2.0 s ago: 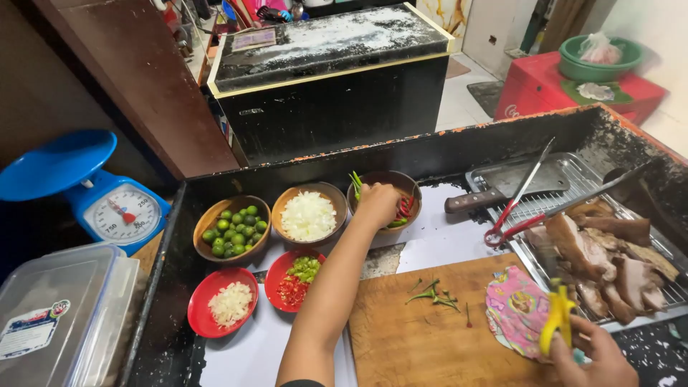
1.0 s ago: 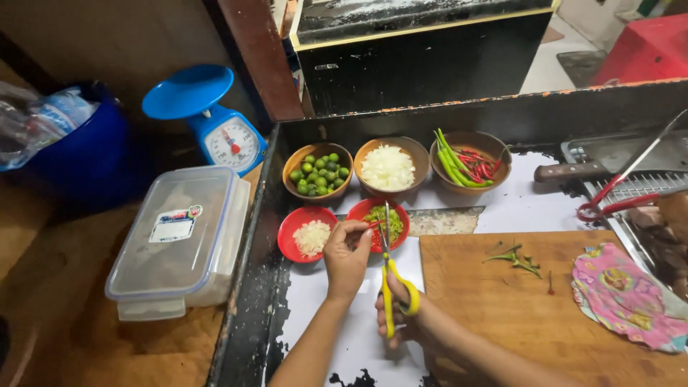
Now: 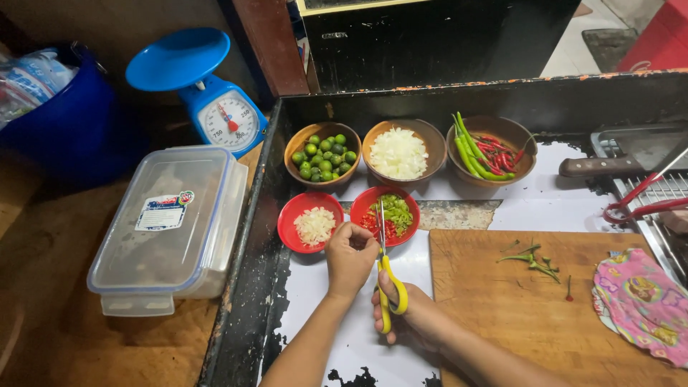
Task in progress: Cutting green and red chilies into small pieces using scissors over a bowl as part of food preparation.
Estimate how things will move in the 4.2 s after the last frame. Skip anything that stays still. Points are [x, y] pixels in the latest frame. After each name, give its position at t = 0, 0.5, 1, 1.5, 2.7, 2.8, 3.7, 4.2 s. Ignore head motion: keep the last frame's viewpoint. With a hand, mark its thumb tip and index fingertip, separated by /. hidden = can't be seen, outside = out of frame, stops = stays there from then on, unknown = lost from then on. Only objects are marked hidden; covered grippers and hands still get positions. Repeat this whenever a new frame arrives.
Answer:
right hand: [380, 270]/[372, 302] [376, 277]/[374, 307] [377, 277]/[376, 306] [378, 275]/[376, 307] [379, 276]/[378, 308] [378, 278]/[379, 309] [379, 277]/[378, 311] [373, 288]/[383, 310]

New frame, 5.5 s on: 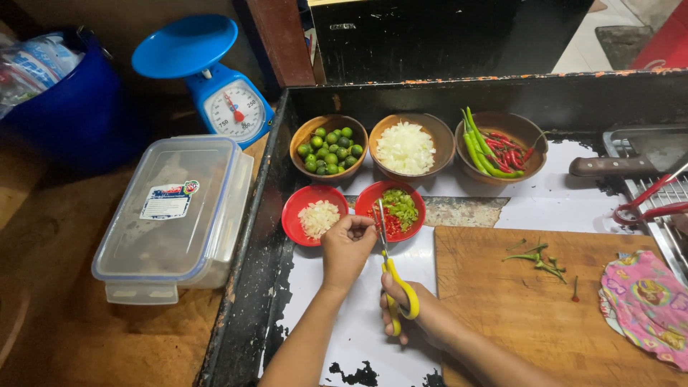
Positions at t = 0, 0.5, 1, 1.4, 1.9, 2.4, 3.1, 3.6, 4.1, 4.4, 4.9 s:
yellow-handled scissors: [388, 264] [385, 265] [386, 265] [386, 267] [393, 271] [395, 259] [428, 239] [431, 239] [435, 238] [417, 245] [410, 285]
small red chili with green stem: [376, 224] [375, 223] [374, 222] [373, 221] [410, 226] [540, 305] stops
left hand: [372, 229]/[374, 224] [373, 226]/[374, 222] [372, 225]/[373, 222] [372, 223]/[372, 222] [408, 234]/[419, 227] [394, 195]/[392, 198] [388, 199]/[379, 197] [366, 206]/[385, 205] [367, 205]/[384, 201] [401, 160]/[409, 147] [503, 150]/[506, 149]
right hand: [383, 273]/[382, 307] [377, 283]/[384, 306] [378, 279]/[384, 306] [376, 284]/[388, 309] [377, 280]/[380, 296] [383, 267]/[385, 297] [416, 248]/[402, 269] [418, 246]/[402, 267] [422, 243]/[405, 265] [408, 248]/[393, 270] [404, 242]/[392, 272]

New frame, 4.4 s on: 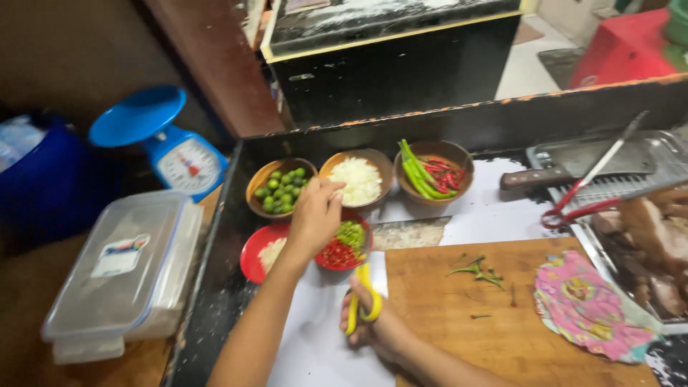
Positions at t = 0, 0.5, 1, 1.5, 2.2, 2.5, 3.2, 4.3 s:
yellow-handled scissors: [362, 274] [358, 313] [362, 304] [352, 282] [337, 290] stops
small red chili with green stem: hidden hidden [449, 153] [327, 233] [324, 258] stops
left hand: [338, 197]/[345, 185] [441, 176]/[443, 175] [439, 155]/[447, 153] [323, 234]/[326, 225] [323, 265]/[328, 257] stops
right hand: [353, 278]/[344, 301] [347, 273]/[342, 303] [357, 270]/[344, 304] [344, 287]/[340, 318] [327, 299]/[336, 332] [329, 295]/[335, 334] [327, 300]/[335, 338] [323, 305]/[338, 337]

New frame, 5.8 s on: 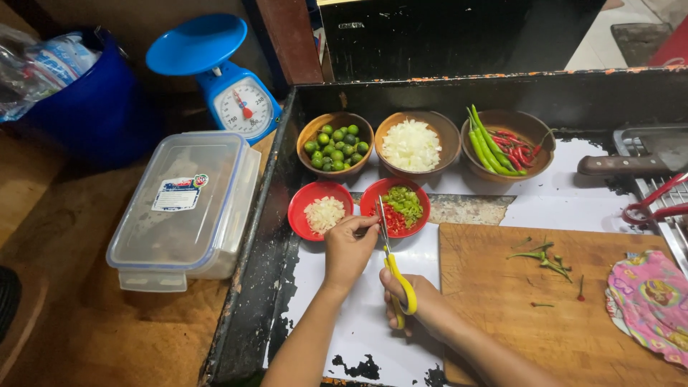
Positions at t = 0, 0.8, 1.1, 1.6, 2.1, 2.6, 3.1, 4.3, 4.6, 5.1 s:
left hand: [376, 226]/[379, 218] [375, 223]/[378, 216] [374, 225]/[380, 216] [372, 221]/[371, 210] stops

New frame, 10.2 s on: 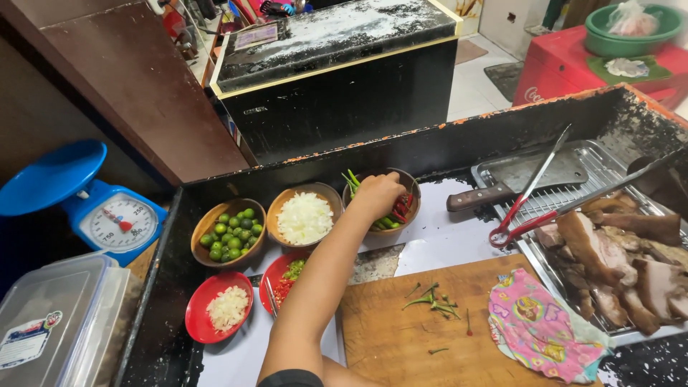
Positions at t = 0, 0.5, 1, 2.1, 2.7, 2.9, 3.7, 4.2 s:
yellow-handled scissors: hidden hidden [299, 335] [283, 346] stops
small red chili with green stem: hidden [407, 200] [384, 177] [275, 300] stops
left hand: [395, 197]/[399, 197] [397, 206]/[400, 209] [372, 187]/[390, 173] [273, 305]/[273, 298] [279, 314]/[281, 303] [279, 314]/[282, 305] [279, 315]/[281, 311] [274, 309]/[275, 305]

